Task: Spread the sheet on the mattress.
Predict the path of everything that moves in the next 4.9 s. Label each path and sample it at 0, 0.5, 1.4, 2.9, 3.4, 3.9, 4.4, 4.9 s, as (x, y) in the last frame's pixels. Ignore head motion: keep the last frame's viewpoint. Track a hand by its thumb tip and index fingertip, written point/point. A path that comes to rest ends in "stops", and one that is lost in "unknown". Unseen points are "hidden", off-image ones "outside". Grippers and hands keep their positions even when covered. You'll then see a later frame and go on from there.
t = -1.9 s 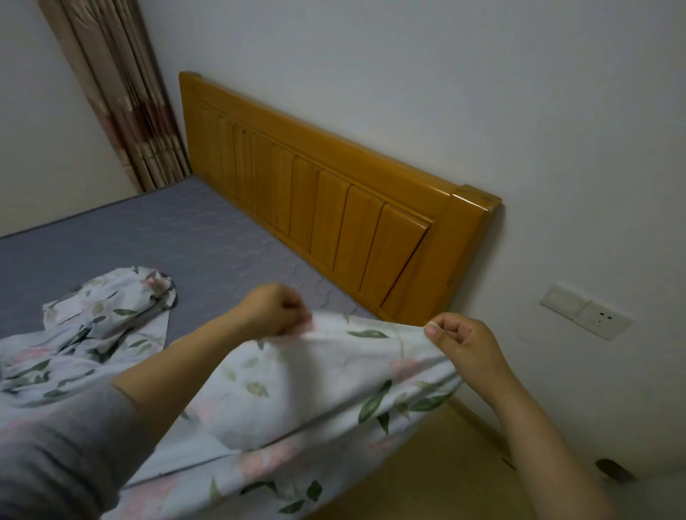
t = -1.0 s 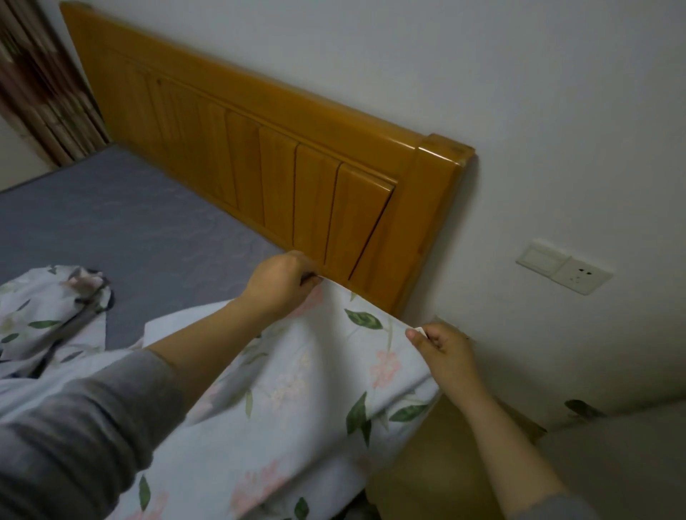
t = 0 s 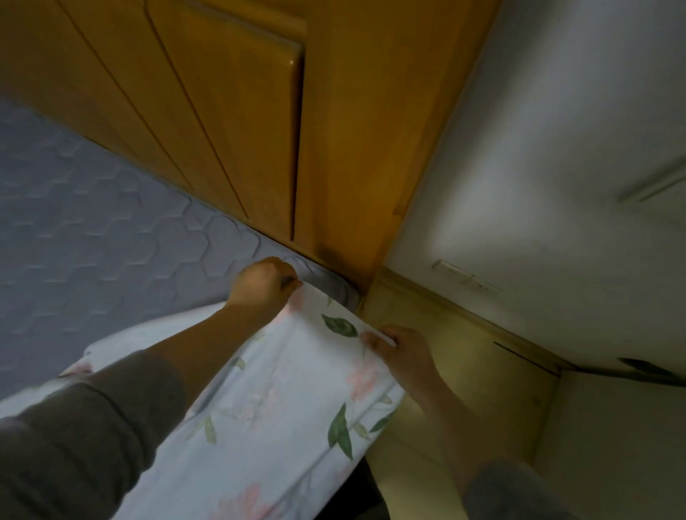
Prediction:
floral bed sheet: (230, 429) (271, 376) (258, 369) (217, 372) (71, 413) (97, 432) (102, 484) (99, 480)
left hand: (297, 278)/(293, 283) (315, 268)/(314, 267) (292, 280)/(290, 283) (259, 269)/(262, 266) (171, 290)/(169, 283) (194, 311)/(183, 299) (245, 375)/(248, 374) (190, 336)/(196, 342)
right hand: (362, 336)/(380, 361) (375, 295)/(381, 317) (356, 293)/(357, 299) (337, 302)/(339, 297) (247, 263)/(247, 266) (219, 290)/(218, 279) (225, 309)/(229, 306) (202, 276)/(207, 276)

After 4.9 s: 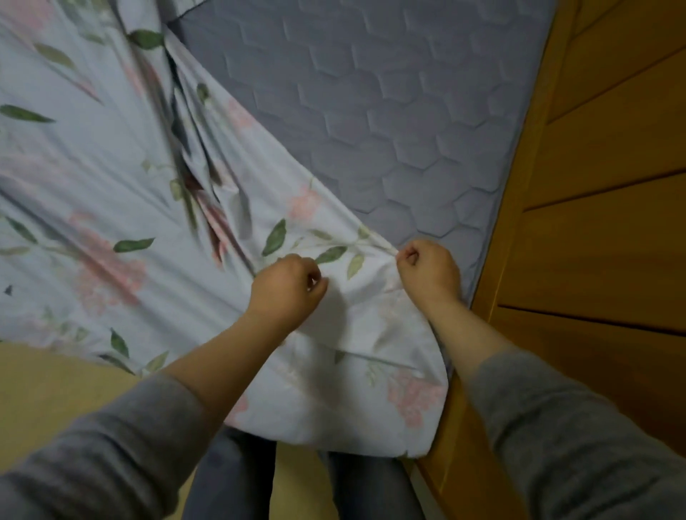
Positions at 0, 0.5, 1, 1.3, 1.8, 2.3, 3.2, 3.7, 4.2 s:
floral bed sheet: (134, 225) (205, 226) (226, 213) (239, 201) (263, 169) (271, 151) (285, 155) (312, 98) (306, 126)
left hand: (325, 271)/(317, 276) (366, 246)/(363, 227) (369, 232)/(370, 223) (366, 202)/(365, 200) (382, 197)/(376, 175) (391, 161)/(383, 148) (417, 145)/(400, 104) (414, 60)/(405, 69) (421, 99)/(416, 86)
right hand: (404, 254)/(405, 262) (487, 233)/(482, 232) (429, 181)/(434, 198) (451, 147)/(450, 155) (470, 132)/(475, 139) (507, 68)/(498, 67) (520, 101)/(516, 101) (527, 121)/(521, 94) (514, 82)/(512, 81)

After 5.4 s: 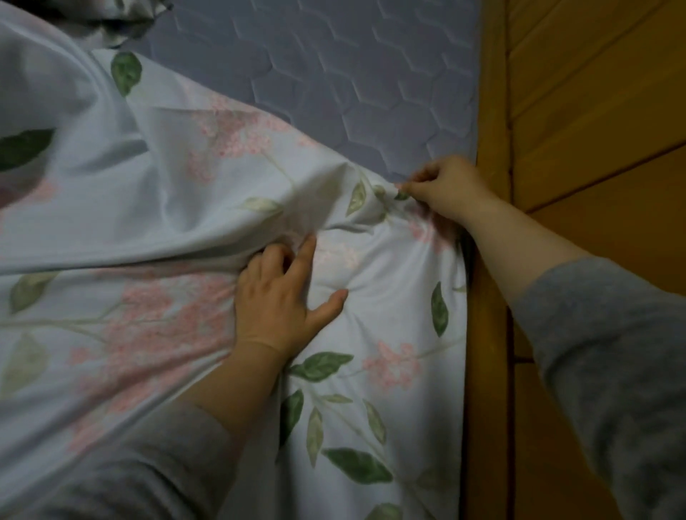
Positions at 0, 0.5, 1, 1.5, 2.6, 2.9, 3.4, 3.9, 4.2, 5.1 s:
floral bed sheet: (161, 300) (171, 283) (168, 271) (176, 261) (186, 261) (183, 257) (181, 258) (145, 294) (48, 386) hidden
left hand: (338, 290)/(303, 237) (338, 288)/(303, 239) (337, 290)/(302, 241) (336, 291)/(302, 245) (335, 292)/(301, 245) (335, 291)/(302, 244) (338, 290)/(303, 241) (345, 326)/(305, 257) outside/(249, 443) unknown
right hand: (394, 184)/(407, 192) (444, 138)/(445, 150) (385, 126)/(389, 138) (378, 168)/(392, 176) (492, 92)/(480, 94) (452, 134)/(443, 130) (433, 170)/(465, 155) (411, 385)/(437, 346) (394, 496)/(435, 440) outside

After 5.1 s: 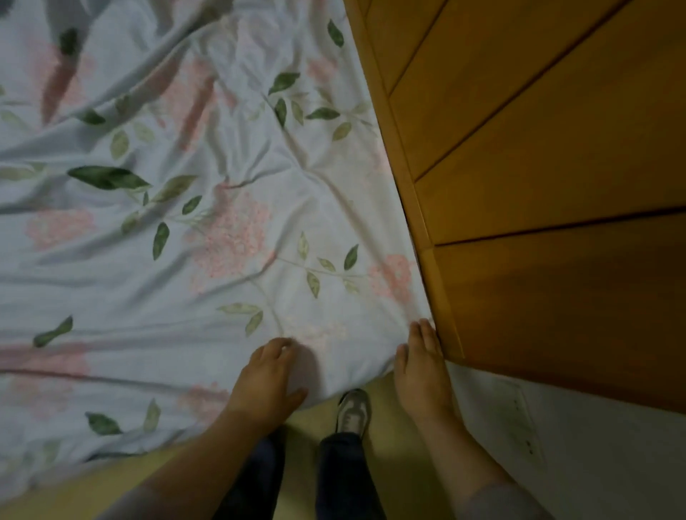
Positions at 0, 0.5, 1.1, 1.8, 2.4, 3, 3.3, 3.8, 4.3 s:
floral bed sheet: (150, 204) (221, 255) (235, 257) (38, 246) outside outside outside outside outside
left hand: (309, 388)/(297, 342) (320, 394)/(315, 392) (333, 406)/(322, 400) (85, 447)/(80, 394) (13, 448)/(33, 434) outside outside outside outside
right hand: (401, 342)/(415, 319) (420, 346)/(417, 342) (430, 358)/(430, 359) (190, 394)/(197, 370) (118, 430)/(123, 430) (45, 272)/(62, 253) (34, 160)/(22, 131) (61, 103)/(67, 105) (39, 94)/(54, 98)

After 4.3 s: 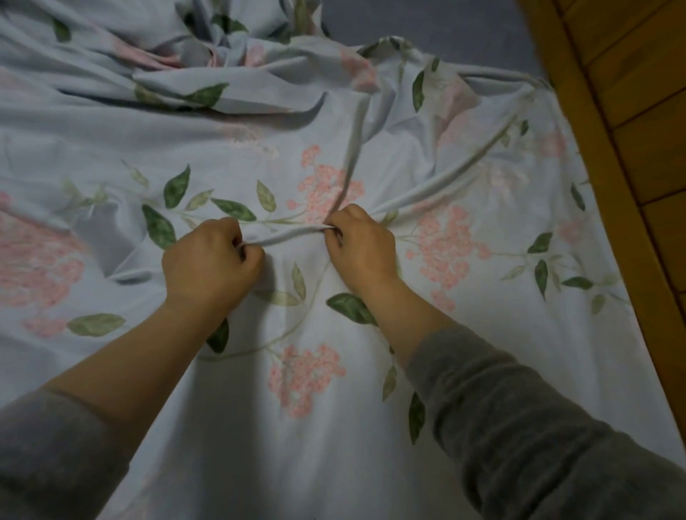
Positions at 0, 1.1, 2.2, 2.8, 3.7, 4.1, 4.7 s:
floral bed sheet: (236, 257) (242, 235) (262, 241) (258, 273) outside stops
left hand: (245, 243)/(230, 257) (284, 226)/(257, 191) (318, 300)/(286, 248) (318, 435)/(302, 358) outside unknown
right hand: (329, 225)/(330, 225) (307, 122)/(299, 130) (387, 275)/(402, 243) (346, 436)/(368, 381) outside unknown

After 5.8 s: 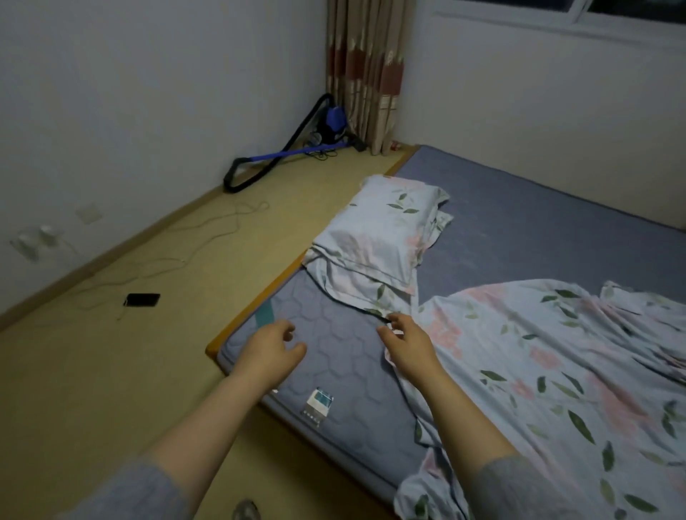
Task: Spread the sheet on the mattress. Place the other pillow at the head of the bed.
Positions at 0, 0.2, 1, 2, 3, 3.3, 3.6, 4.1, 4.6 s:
floral pillow: (377, 225) (377, 225) (377, 225) (371, 224) (204, 252) (134, 335) (136, 465) outside outside
left hand: (303, 339)/(291, 322) (281, 302)/(275, 287) (332, 215)/(331, 212) (355, 194)/(346, 211) (198, 171)/(219, 166) (141, 239)/(176, 236) (171, 365)/(216, 351) outside unknown
right hand: (379, 324)/(388, 314) (348, 303)/(363, 298) (384, 234)/(395, 240) (376, 224)/(386, 235) (134, 236)/(147, 249) outside outside unknown

